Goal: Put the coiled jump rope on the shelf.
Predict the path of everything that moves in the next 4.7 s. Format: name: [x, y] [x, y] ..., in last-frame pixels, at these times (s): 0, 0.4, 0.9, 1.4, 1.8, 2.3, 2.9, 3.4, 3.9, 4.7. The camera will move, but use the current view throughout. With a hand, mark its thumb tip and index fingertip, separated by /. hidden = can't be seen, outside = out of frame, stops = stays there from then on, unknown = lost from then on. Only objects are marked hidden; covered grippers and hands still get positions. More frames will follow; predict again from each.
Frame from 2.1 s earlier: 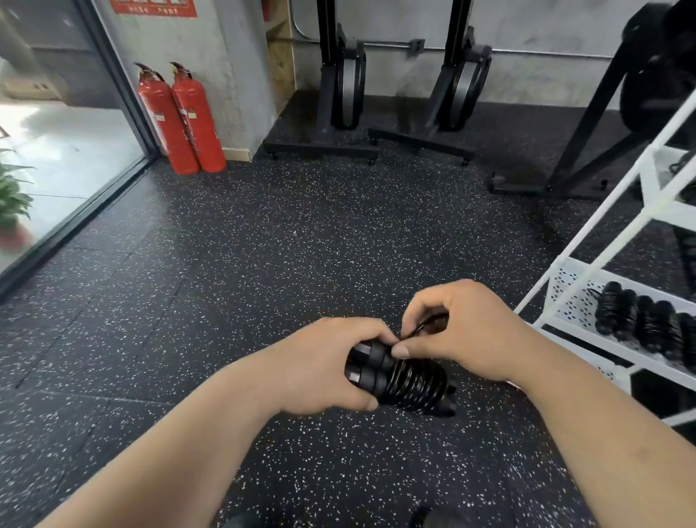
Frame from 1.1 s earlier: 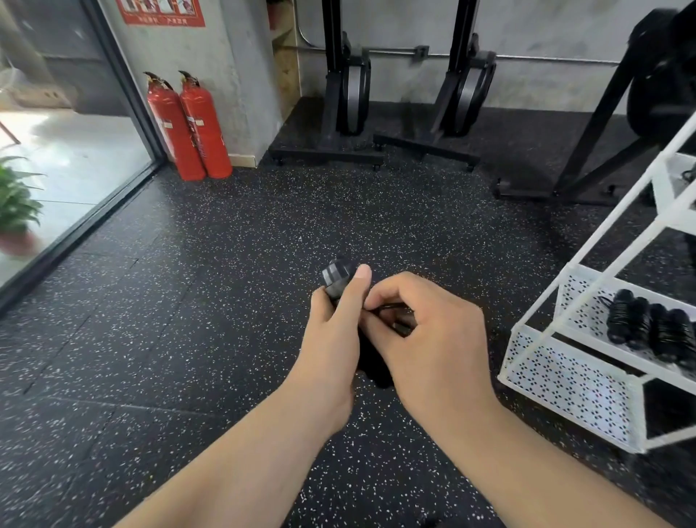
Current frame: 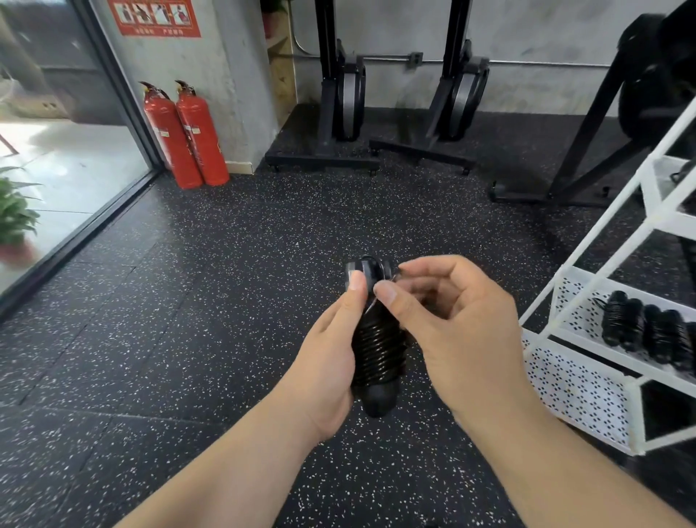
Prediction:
coiled black jump rope: [376, 337] [369, 335] [363, 325] [367, 326] [373, 339] [370, 332] [372, 323] [372, 321] [378, 314] [368, 340]
left hand: [356, 275]/[397, 288] [361, 274]/[383, 286] [364, 285]/[373, 281] [364, 295]/[377, 291] [370, 293]/[388, 303] [371, 296]/[383, 286] [376, 295]/[385, 289] [378, 303]/[385, 289] [397, 316]/[389, 290] [351, 274]/[394, 308]
right hand: [382, 293]/[400, 271] [378, 293]/[371, 269] [377, 297]/[378, 288] [372, 305]/[370, 292] [371, 309]/[373, 297] [378, 299]/[368, 283] [390, 302]/[378, 301] [386, 293]/[386, 290] [396, 311]/[397, 293] [375, 297]/[387, 283]

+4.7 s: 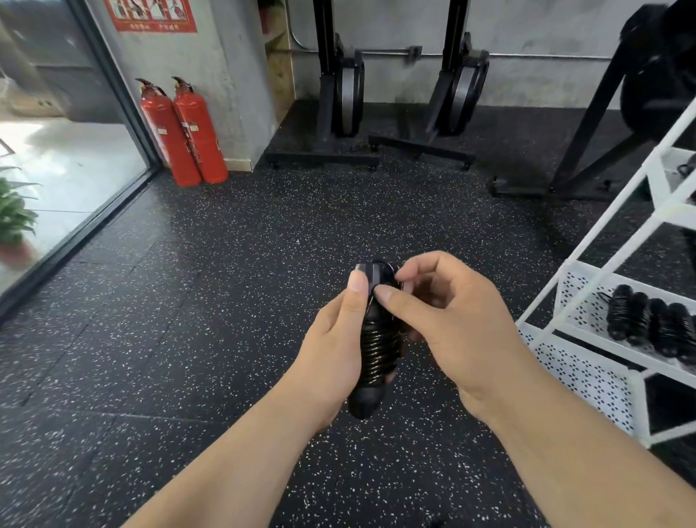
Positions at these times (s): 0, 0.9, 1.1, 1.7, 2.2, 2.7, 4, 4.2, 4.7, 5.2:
coiled black jump rope: [376, 339] [381, 341] [375, 337] [372, 350] [368, 340] [360, 345] [461, 338] [493, 346] [640, 404] [679, 382]
left hand: [359, 271]/[402, 305] [385, 282]/[406, 304] [384, 287]/[401, 299] [388, 307]/[395, 319] [388, 289]/[394, 296] [382, 281]/[377, 311] [458, 295]/[451, 282] [489, 292]/[481, 282] [623, 349]/[631, 341] [647, 355]/[658, 369]
right hand: [383, 294]/[395, 280] [406, 302]/[404, 277] [399, 304]/[397, 275] [392, 309]/[399, 303] [397, 321]/[398, 318] [377, 313]/[378, 348] [497, 269]/[443, 296] [531, 269]/[472, 290] outside/[611, 341] [658, 400]/outside

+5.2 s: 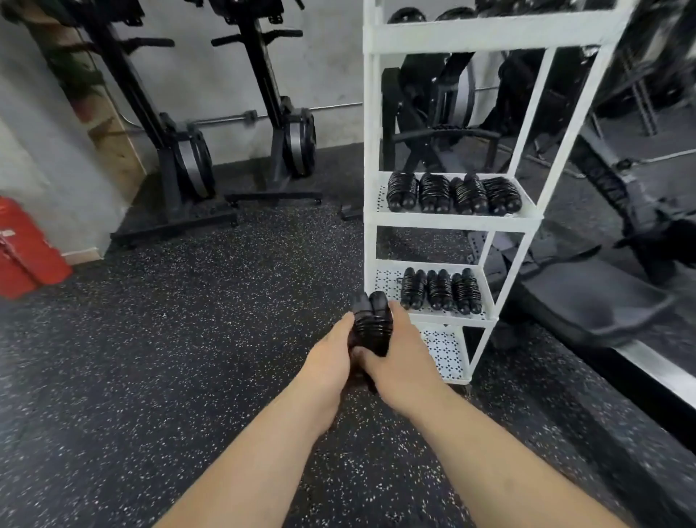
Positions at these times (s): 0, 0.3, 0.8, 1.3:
coiled black jump rope: [371, 330] [387, 308] [396, 277] [384, 283]
left hand: [350, 319]/[368, 325] [352, 305]/[372, 303] [346, 283]/[358, 290] [346, 290]/[361, 297]
right hand: [356, 347]/[374, 304] [371, 318]/[393, 299] [385, 283]/[410, 272] [381, 287]/[397, 275]

